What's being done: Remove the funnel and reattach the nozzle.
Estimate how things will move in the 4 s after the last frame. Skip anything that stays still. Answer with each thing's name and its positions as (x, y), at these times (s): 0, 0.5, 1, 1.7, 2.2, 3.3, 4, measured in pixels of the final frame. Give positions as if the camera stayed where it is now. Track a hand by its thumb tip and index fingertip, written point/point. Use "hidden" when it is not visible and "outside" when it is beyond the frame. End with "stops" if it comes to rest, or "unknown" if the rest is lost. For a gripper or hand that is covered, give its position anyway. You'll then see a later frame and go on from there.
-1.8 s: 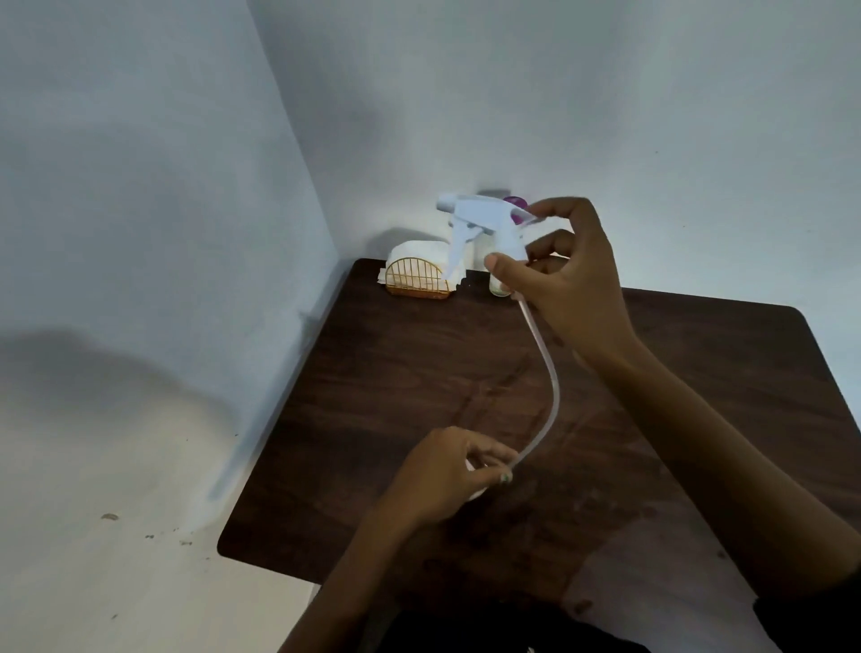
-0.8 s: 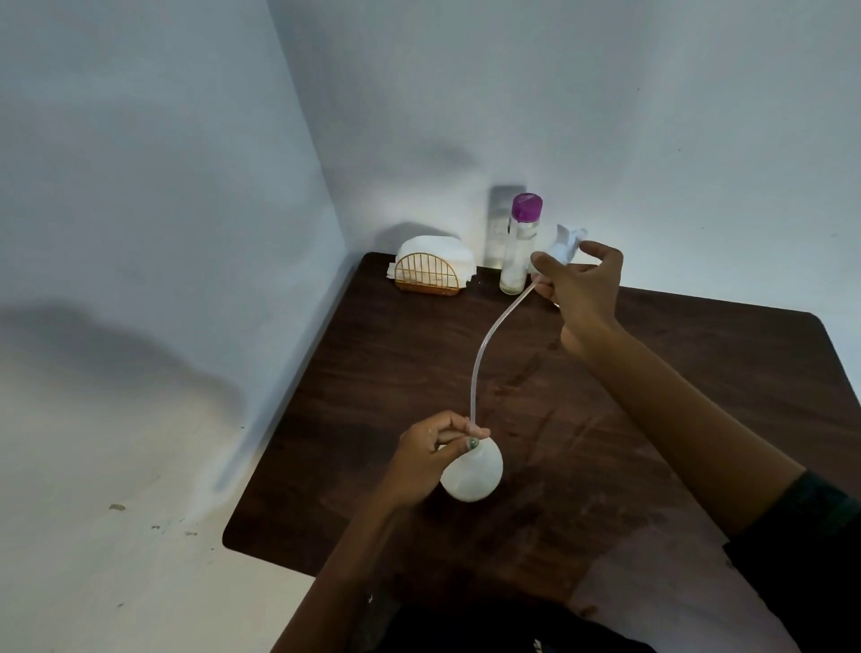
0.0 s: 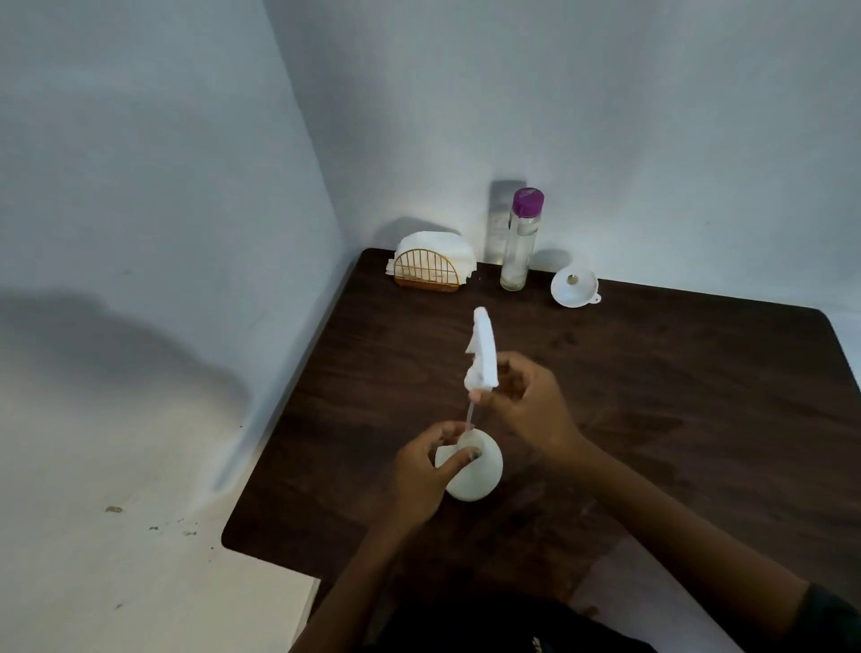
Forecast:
white trigger spray nozzle with tube: (482, 353) (475, 414) (472, 422) (472, 423) (476, 423) (473, 429) (522, 424)
translucent spray bottle with yellow liquid: (474, 470) (472, 476) (470, 480) (468, 487) (474, 487) (465, 488) (494, 500)
left hand: (477, 447)/(472, 426) (485, 452)/(469, 429) (471, 458)/(467, 431) (471, 462)/(466, 436) (473, 460)/(468, 435) (474, 464)/(468, 447) (525, 524)/(490, 459)
right hand: (471, 394)/(477, 359) (466, 440)/(467, 425) (456, 450)/(481, 437) (446, 453)/(473, 440) (455, 457)/(470, 427) (447, 454)/(476, 437) (506, 413)/(500, 403)

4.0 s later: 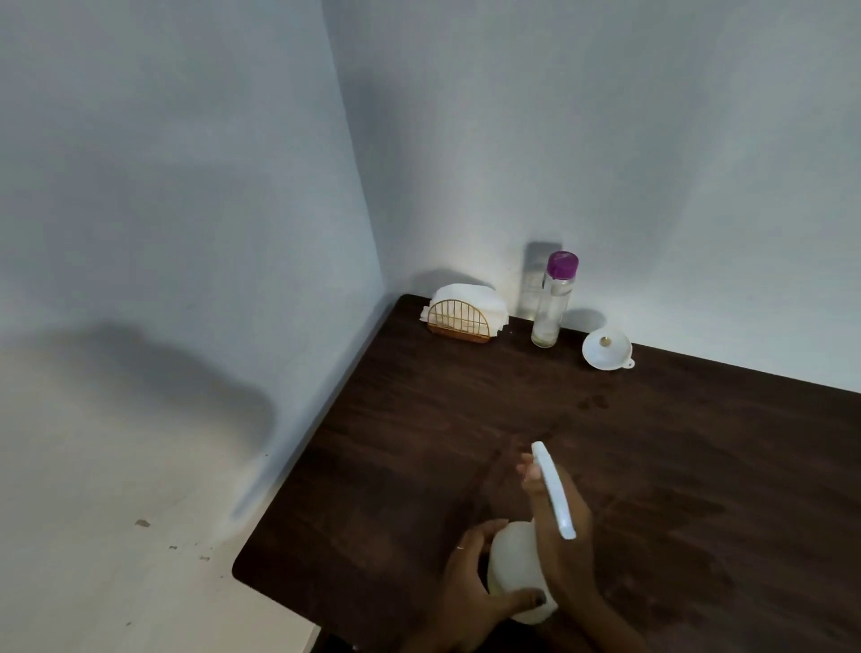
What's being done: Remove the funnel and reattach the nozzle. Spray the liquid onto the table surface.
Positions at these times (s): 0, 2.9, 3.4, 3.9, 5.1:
white trigger spray nozzle with tube: (553, 490) (736, 405) (733, 322) (719, 321) (719, 321)
translucent spray bottle with yellow liquid: (519, 568) (696, 471) (694, 363) stops
right hand: (536, 476)/(530, 464) (708, 436)/(727, 424) (714, 338)/(724, 337) (710, 358)/(730, 345) (487, 320)/(486, 316)

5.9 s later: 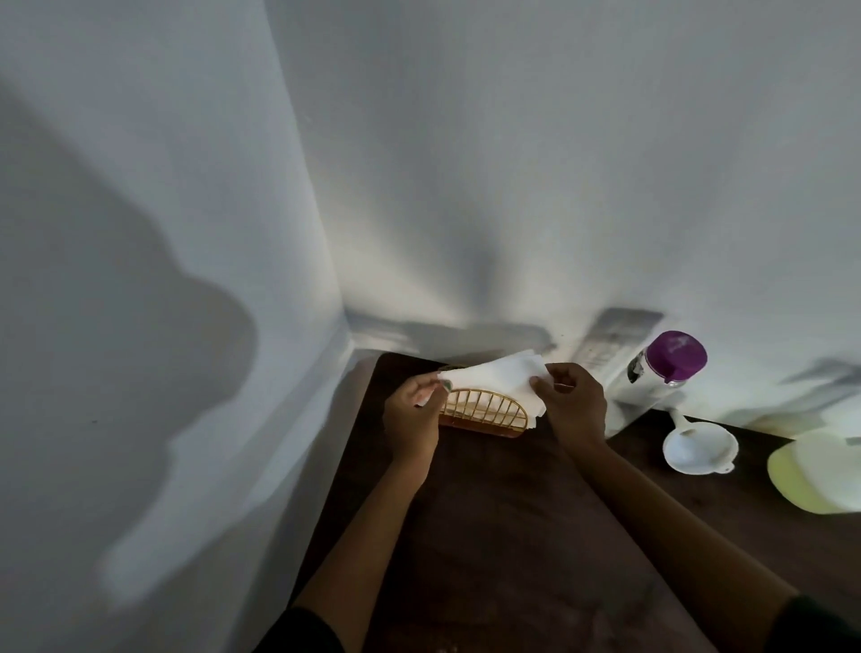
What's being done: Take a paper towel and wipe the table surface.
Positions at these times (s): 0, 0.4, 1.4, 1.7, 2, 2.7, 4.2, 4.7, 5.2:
white paper towel: (495, 377) (497, 377) (496, 375) (509, 376) (518, 376) (519, 389) outside outside outside
left hand: (449, 387)/(446, 379) (439, 378)/(437, 374) (443, 377)/(447, 360) (490, 377)/(487, 354) (504, 373)/(504, 367) (509, 390)/(498, 375) outside outside outside
right hand: (535, 377)/(544, 369) (540, 371)/(551, 366) (551, 371)/(549, 367) (543, 383)/(550, 380) (543, 378)/(551, 379) (530, 367)/(533, 369) outside outside outside

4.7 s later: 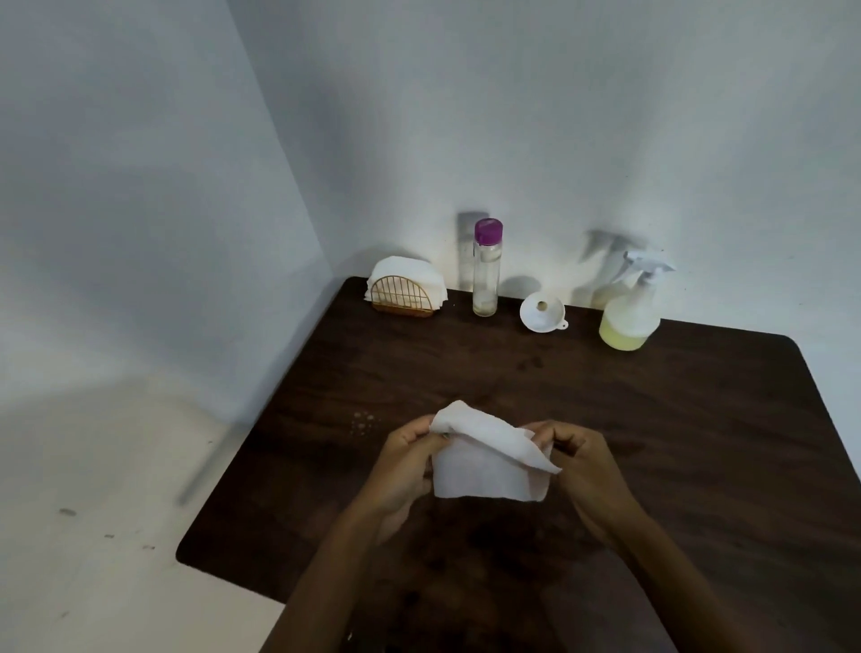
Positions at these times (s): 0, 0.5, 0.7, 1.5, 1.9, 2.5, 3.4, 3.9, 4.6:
white paper towel: (490, 455) (500, 466) (492, 469) (476, 451) (475, 464) (477, 487) (467, 468) (423, 361) (334, 427)
left hand: (448, 432)/(469, 417) (461, 436)/(466, 433) (464, 446)/(455, 423) (471, 445)/(457, 430) (457, 452)/(458, 442) (456, 461)/(454, 447) (329, 468)/(302, 453) (305, 463)/(288, 441) (303, 462)/(286, 440)
right hand: (538, 453)/(530, 464) (550, 456)/(544, 484) (548, 459)/(535, 479) (484, 448)/(480, 443) (495, 456)/(484, 449) (503, 449)/(487, 445) (472, 450)/(472, 446) (430, 364)/(425, 351) (347, 456)/(329, 440)

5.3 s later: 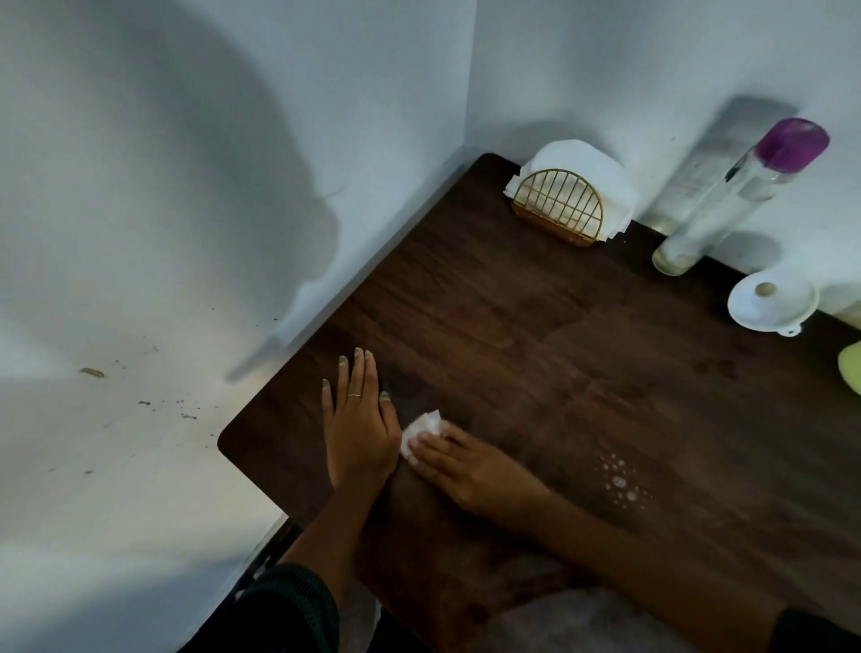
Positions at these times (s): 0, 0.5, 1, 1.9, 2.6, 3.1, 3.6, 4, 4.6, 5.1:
white paper towel: (421, 432) (510, 342) (628, 322) (608, 355) (669, 363) (581, 392) (442, 519) (703, 388) (662, 403) (645, 443)
left hand: (382, 396)/(366, 355) (381, 396)/(366, 354) (382, 395)/(365, 354) (381, 395)/(365, 353) (382, 393)/(366, 352) (380, 393)/(364, 353) (380, 394)/(364, 353) (380, 393)/(364, 352) (383, 392)/(365, 352) (434, 417)/(423, 380)
right hand: (444, 481)/(417, 461) (504, 379)/(503, 343) (624, 359)/(617, 314) (558, 399)/(570, 373) (626, 402)/(630, 364) (600, 438)/(579, 405) (465, 584)/(438, 551) (693, 441)/(687, 381) (672, 457)/(650, 396) (663, 455)/(654, 423)

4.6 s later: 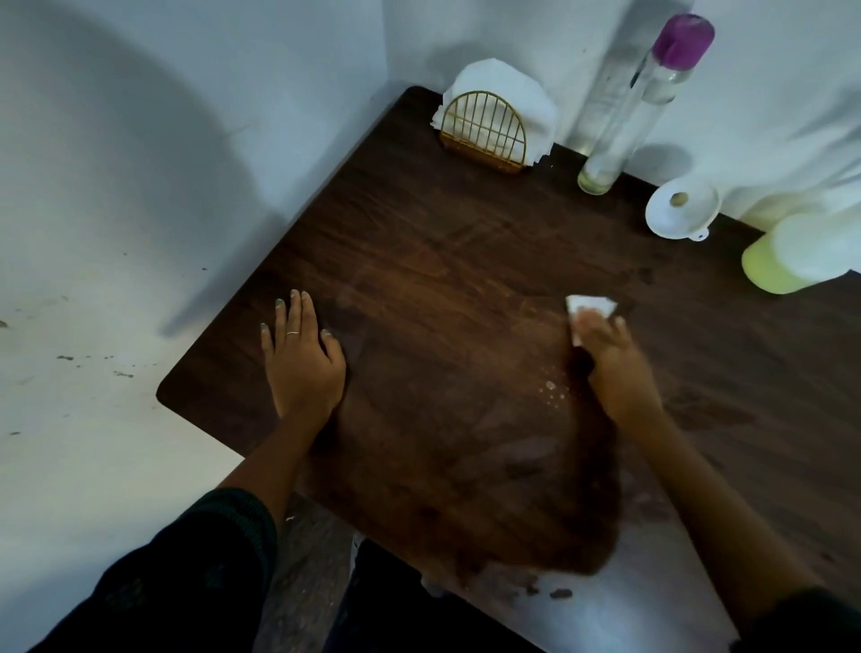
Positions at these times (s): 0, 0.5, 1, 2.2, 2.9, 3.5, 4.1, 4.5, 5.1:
white paper towel: (589, 311) (572, 343) (536, 401) (534, 421) (603, 269) (425, 425) (540, 331) (533, 362) (474, 450)
left hand: (324, 331)/(302, 295) (374, 345)/(360, 312) (506, 394)/(503, 382) (540, 406)/(544, 404) (403, 364)/(378, 326) (392, 363)/(376, 328) stops
right hand: (601, 359)/(578, 306) (587, 352)/(578, 324) (551, 401)/(543, 386) (543, 422)/(537, 398) (615, 272)/(614, 272) (430, 472)/(413, 452) (501, 373)/(532, 338) (523, 410)/(529, 373) (477, 522)/(472, 451)

